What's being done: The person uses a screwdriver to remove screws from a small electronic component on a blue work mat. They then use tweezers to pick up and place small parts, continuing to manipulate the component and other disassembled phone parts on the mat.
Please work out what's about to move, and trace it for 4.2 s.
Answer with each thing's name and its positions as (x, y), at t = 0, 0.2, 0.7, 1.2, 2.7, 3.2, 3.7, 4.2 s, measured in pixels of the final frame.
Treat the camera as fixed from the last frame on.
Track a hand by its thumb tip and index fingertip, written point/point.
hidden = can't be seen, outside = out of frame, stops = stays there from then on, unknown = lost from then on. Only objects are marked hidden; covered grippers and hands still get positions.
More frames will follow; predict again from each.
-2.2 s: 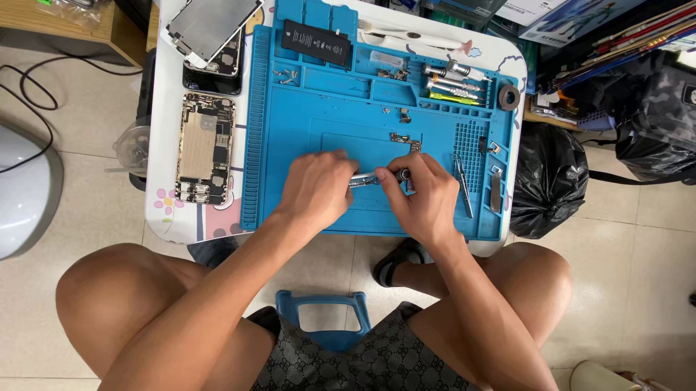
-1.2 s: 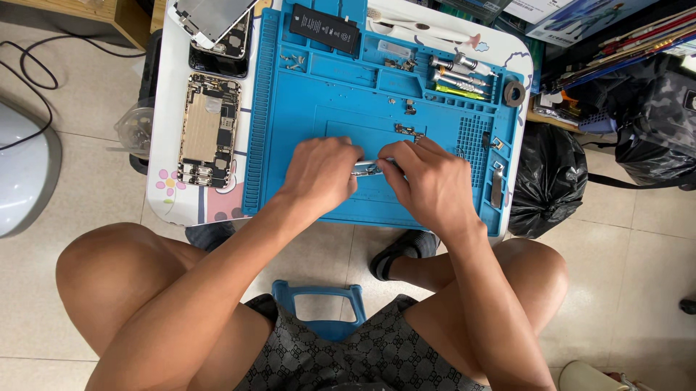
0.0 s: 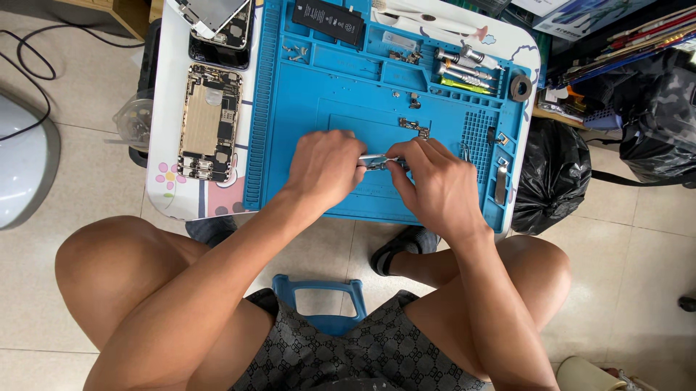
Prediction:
silver phone back housing: (367, 161) (368, 160) (372, 166) (378, 160) stops
blue precision screwdriver: (399, 163) (408, 163) (433, 164) (412, 176) (412, 187) (407, 185) stops
left hand: (358, 164)/(348, 169) (354, 164)/(351, 166) (351, 170)/(385, 164) (377, 190)/(374, 182) (378, 179)/(360, 180) (375, 173)/(361, 179) stops
right hand: (393, 157)/(392, 159) (400, 159)/(401, 158) (446, 154)/(442, 152) (423, 168)/(419, 164) (431, 177)/(415, 183) stops

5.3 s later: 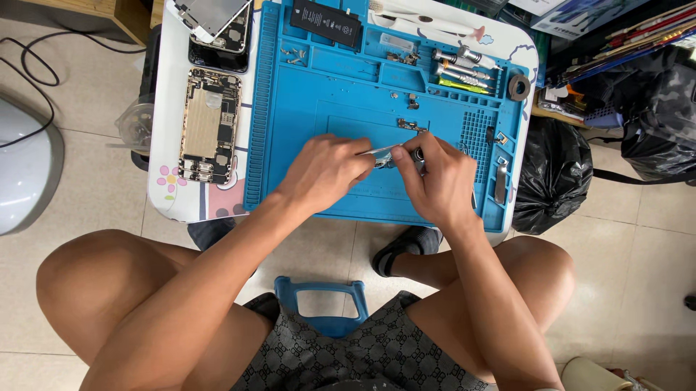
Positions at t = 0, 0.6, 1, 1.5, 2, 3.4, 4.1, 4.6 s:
left hand: (360, 161)/(351, 180) (358, 161)/(350, 180) (357, 159)/(348, 180) (358, 157)/(349, 180) (359, 158)/(350, 180) (368, 165)/(365, 171) stops
right hand: (396, 146)/(404, 157) (393, 146)/(401, 157) (388, 145)/(399, 156) (390, 146)/(399, 156) (388, 146)/(398, 154) (413, 139)/(411, 155) stops

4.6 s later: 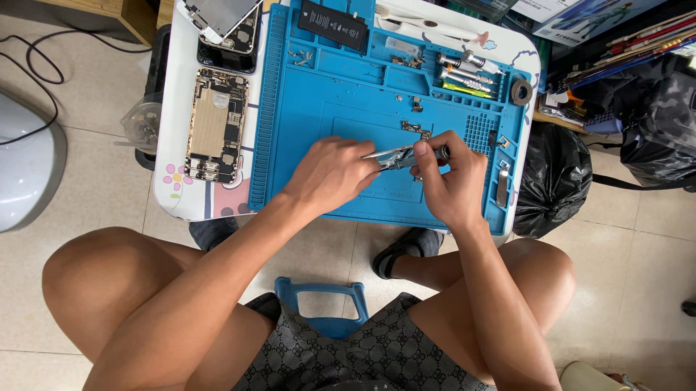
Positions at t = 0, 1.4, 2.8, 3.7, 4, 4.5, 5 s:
left hand: (372, 166)/(369, 172) (365, 173)/(363, 172) stops
right hand: (420, 140)/(416, 156) (403, 142)/(410, 156) (432, 136)/(419, 152) stops

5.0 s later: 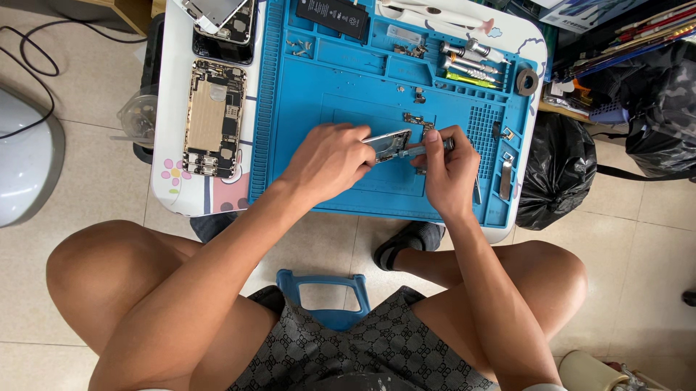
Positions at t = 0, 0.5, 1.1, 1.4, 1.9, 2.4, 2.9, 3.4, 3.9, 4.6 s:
silver phone back housing: (381, 147) (382, 147) (383, 143) (368, 144) (334, 157) (349, 151) stops
blue precision screwdriver: (416, 150) (414, 149) (428, 145) (446, 143) (472, 141) (429, 147) (403, 156) (402, 159) (459, 156) (451, 174)
left hand: (364, 165)/(364, 169) (366, 164)/(361, 169) (360, 166)/(358, 163) (356, 145)/(366, 141) (383, 219)/(331, 166) (378, 196)/(356, 159) (362, 170)/(359, 149) (358, 167)/(359, 157) (382, 168)/(390, 165) (397, 182)/(405, 187)
right hand: (433, 132)/(422, 145) (426, 133)/(419, 148) (448, 125)/(433, 141) (473, 122)/(456, 139) (502, 119)/(479, 137) (441, 131)/(429, 145) (420, 144)/(406, 151) (415, 151)/(406, 155) (491, 150)/(468, 153) (481, 166)/(460, 171)

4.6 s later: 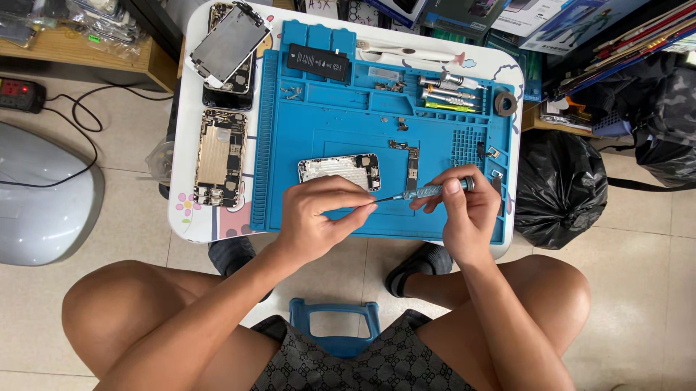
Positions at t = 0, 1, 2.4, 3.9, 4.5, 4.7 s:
silver phone back housing: (339, 173) (339, 173) (321, 163) (368, 188) stops
blue precision screwdriver: (426, 191) (416, 195) (455, 167) (411, 182) (389, 188) (388, 188)
left hand: (370, 200)/(377, 203) (361, 203)/(369, 207) (307, 159)/(294, 118) (346, 198)/(361, 180) (350, 194)/(356, 189) (348, 194)/(352, 191)
right hand: (451, 182)/(436, 189) (435, 183)/(427, 191) (487, 158)/(470, 164) (419, 167)/(417, 177) (374, 181)/(381, 188) (374, 181)/(380, 189)

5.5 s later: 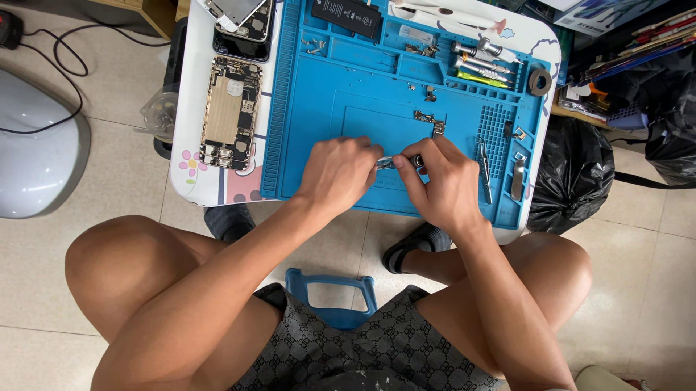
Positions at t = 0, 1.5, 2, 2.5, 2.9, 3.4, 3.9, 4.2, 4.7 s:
right hand: (401, 153)/(405, 162) (403, 154)/(407, 160) (404, 156)/(408, 163) (403, 156)/(408, 162) (402, 158)/(407, 163) (406, 151)/(410, 158) (411, 143)/(414, 149) (413, 138)/(415, 148) (415, 138)/(416, 147)

